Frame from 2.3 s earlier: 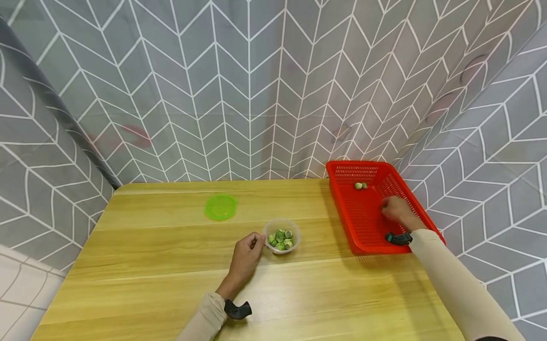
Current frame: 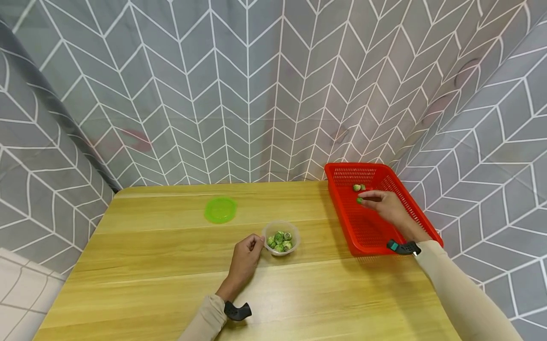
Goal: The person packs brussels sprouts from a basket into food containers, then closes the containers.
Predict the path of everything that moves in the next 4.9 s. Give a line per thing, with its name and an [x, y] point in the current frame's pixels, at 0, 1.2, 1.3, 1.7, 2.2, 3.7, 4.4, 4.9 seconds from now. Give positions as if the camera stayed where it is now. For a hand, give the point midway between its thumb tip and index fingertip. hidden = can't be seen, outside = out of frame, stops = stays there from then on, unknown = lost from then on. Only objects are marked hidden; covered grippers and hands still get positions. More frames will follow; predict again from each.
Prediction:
small green brussels sprout: [360, 201] [293, 228] [288, 229] [274, 240] [271, 245] stops
right hand: [360, 200] [292, 229] [287, 231] [272, 242] [269, 247] [309, 211] [352, 183] [360, 183]

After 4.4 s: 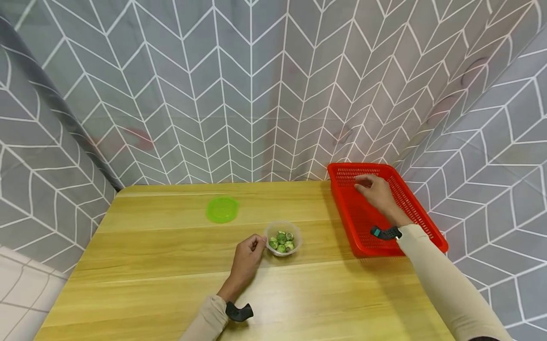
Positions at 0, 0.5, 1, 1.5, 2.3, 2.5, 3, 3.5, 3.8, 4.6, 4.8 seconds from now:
pale green brussels sprout: [360, 188] [360, 188] [360, 188] [358, 186] [357, 185] [358, 185] [357, 187] [355, 187] [344, 191] [311, 213] [305, 217]
right hand: [355, 183] [363, 184] [365, 187] [361, 189] [360, 188] [360, 187] [360, 190] [356, 190] [346, 193] [311, 216] [305, 220]

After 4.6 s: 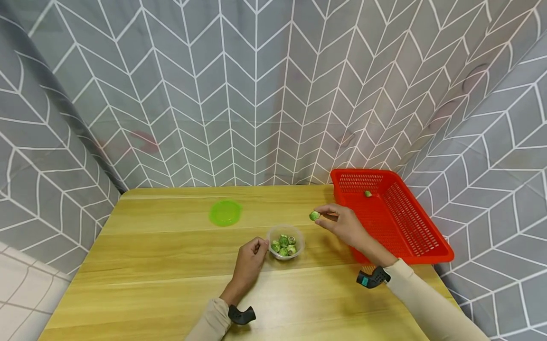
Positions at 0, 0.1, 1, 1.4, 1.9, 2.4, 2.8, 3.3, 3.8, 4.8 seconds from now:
pale green brussels sprout: [315, 216] [309, 220] [285, 234] [281, 236] [276, 239] stops
right hand: [314, 219] [308, 223] [284, 238] [279, 240] [274, 243] [272, 242] [272, 242] [274, 240] [303, 218] [370, 186]

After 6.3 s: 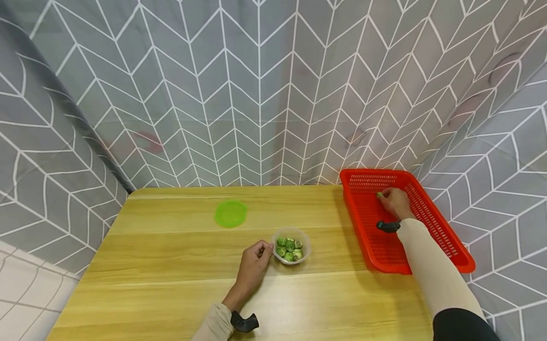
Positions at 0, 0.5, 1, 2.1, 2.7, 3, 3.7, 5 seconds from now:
small green brussels sprout: [379, 195] [379, 193] [369, 190] [350, 196] [329, 207] [317, 218] [304, 234] [287, 251]
right hand: [383, 197] [380, 196] [370, 192] [349, 198] [329, 210] [317, 221] [304, 238] [285, 255]

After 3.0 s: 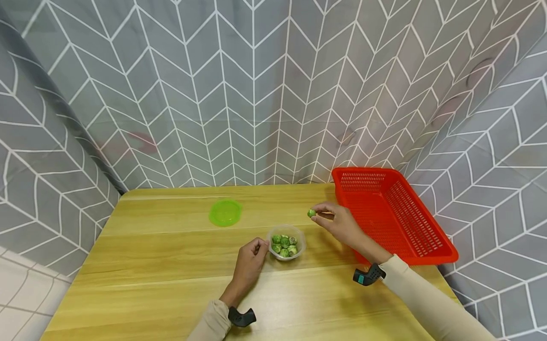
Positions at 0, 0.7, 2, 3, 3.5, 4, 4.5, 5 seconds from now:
small green brussels sprout: [311, 213] [299, 229] [283, 246] [281, 247] hidden hidden hidden hidden
left hand: [266, 250] [266, 249] [267, 249] [266, 249] [251, 234] [208, 205] [208, 210] [206, 214]
right hand: [311, 217] [298, 233] [281, 251] [280, 242] [254, 224] [234, 211] stops

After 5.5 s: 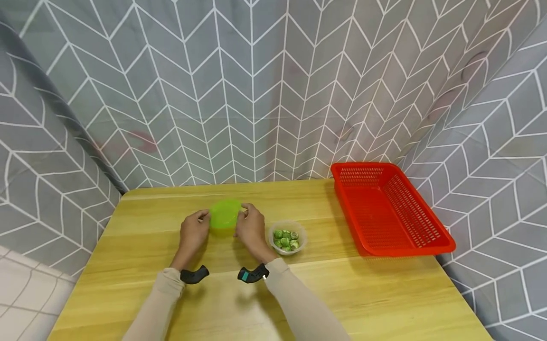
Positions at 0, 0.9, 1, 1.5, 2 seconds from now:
round green plastic lid: [227, 214] [287, 231] [290, 233] stops
left hand: [207, 214] [268, 230] [271, 232] [270, 233] [272, 242]
right hand: [238, 208] [300, 226] [303, 228] stops

